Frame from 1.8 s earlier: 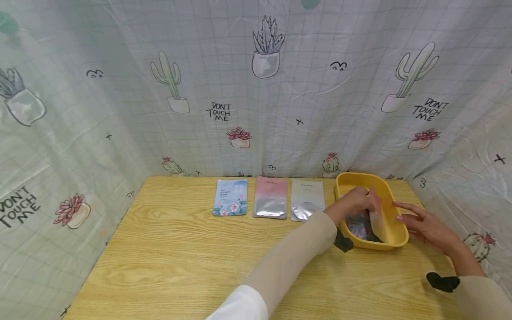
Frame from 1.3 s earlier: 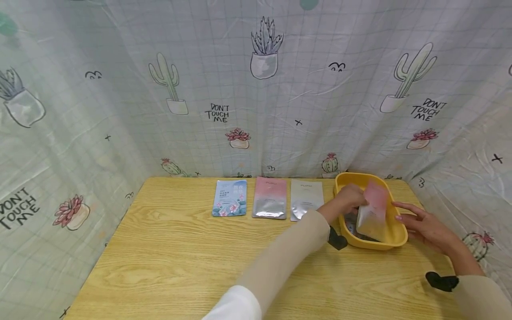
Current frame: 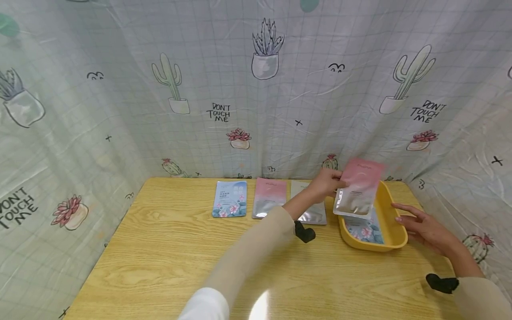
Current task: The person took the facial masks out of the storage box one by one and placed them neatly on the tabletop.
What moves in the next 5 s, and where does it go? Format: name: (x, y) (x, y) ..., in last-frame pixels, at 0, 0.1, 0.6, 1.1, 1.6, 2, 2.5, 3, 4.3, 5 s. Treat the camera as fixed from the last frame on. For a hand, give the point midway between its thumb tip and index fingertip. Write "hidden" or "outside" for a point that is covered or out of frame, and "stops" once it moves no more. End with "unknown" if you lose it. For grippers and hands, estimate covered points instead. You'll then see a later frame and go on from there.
pink and silver facial mask packet: (358, 188) (356, 187) (347, 184) (335, 181) (315, 179) (293, 185) (264, 200) (241, 227) (224, 244) (223, 244)
left hand: (349, 185) (347, 183) (336, 182) (326, 176) (306, 174) (284, 178) (254, 192) (231, 219) (210, 235) (205, 231)

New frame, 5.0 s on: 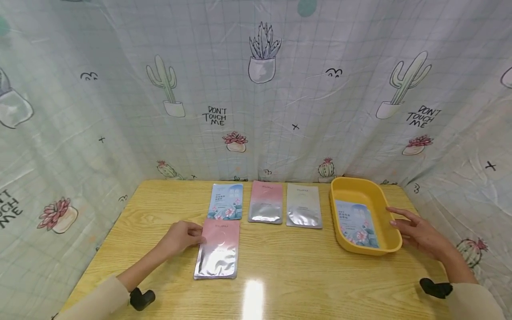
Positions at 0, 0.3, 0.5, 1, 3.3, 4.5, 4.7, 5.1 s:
blue floral facial mask packet: (356, 223) (356, 223) (356, 223) (356, 223) (362, 225) (368, 221) (368, 218) (364, 208)
left hand: (201, 235) (200, 218) (219, 211) (296, 199) (355, 206) (364, 217) (362, 210) (356, 204)

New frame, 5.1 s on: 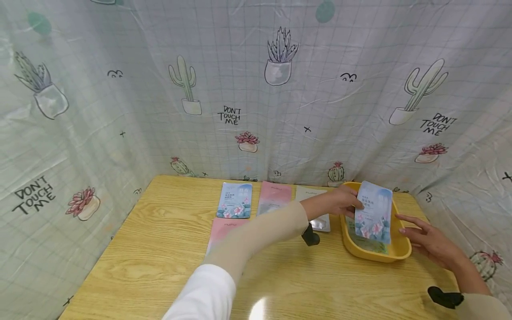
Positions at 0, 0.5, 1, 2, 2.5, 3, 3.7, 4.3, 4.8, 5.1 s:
blue floral facial mask packet: (374, 212) (356, 195) (341, 195) (313, 198) (296, 200) (285, 205) (270, 219) (268, 235) (267, 242) (267, 241)
left hand: (366, 208) (348, 190) (334, 191) (292, 190) (283, 196) (271, 201) (259, 215) (254, 230) stops

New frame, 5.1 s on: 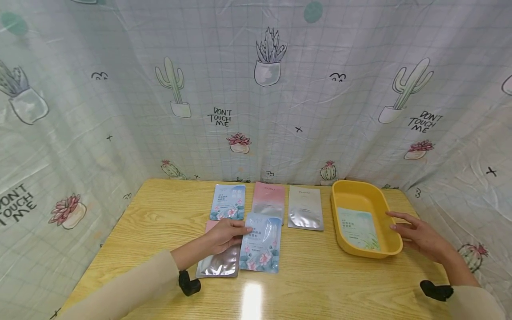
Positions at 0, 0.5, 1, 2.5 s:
left hand: (251, 231) (250, 227) (251, 229) (275, 211)

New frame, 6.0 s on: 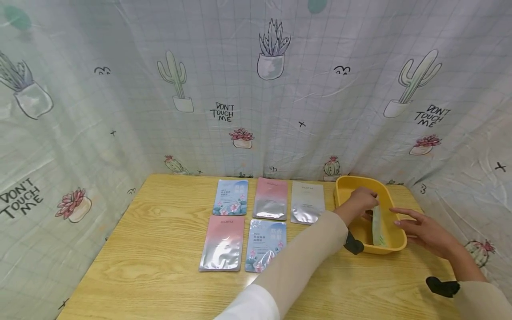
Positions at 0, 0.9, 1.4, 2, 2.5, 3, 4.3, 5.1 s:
green floral facial mask packet: (378, 222) (380, 222) (374, 213) (356, 200) (341, 199) (318, 202) (301, 224) (308, 244)
left hand: (380, 201) (382, 213) (372, 209) (352, 198) (334, 196) (311, 199) (290, 219) (289, 239)

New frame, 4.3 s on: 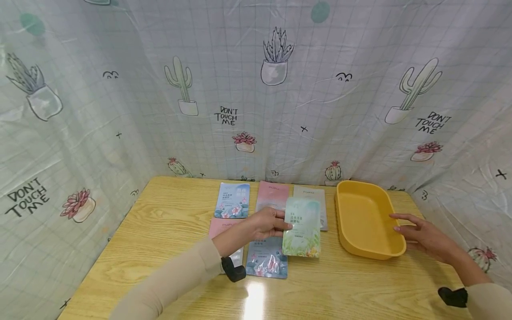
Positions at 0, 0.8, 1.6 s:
green floral facial mask packet: (302, 228) (309, 248) hidden
left hand: (291, 223) (290, 242) unknown

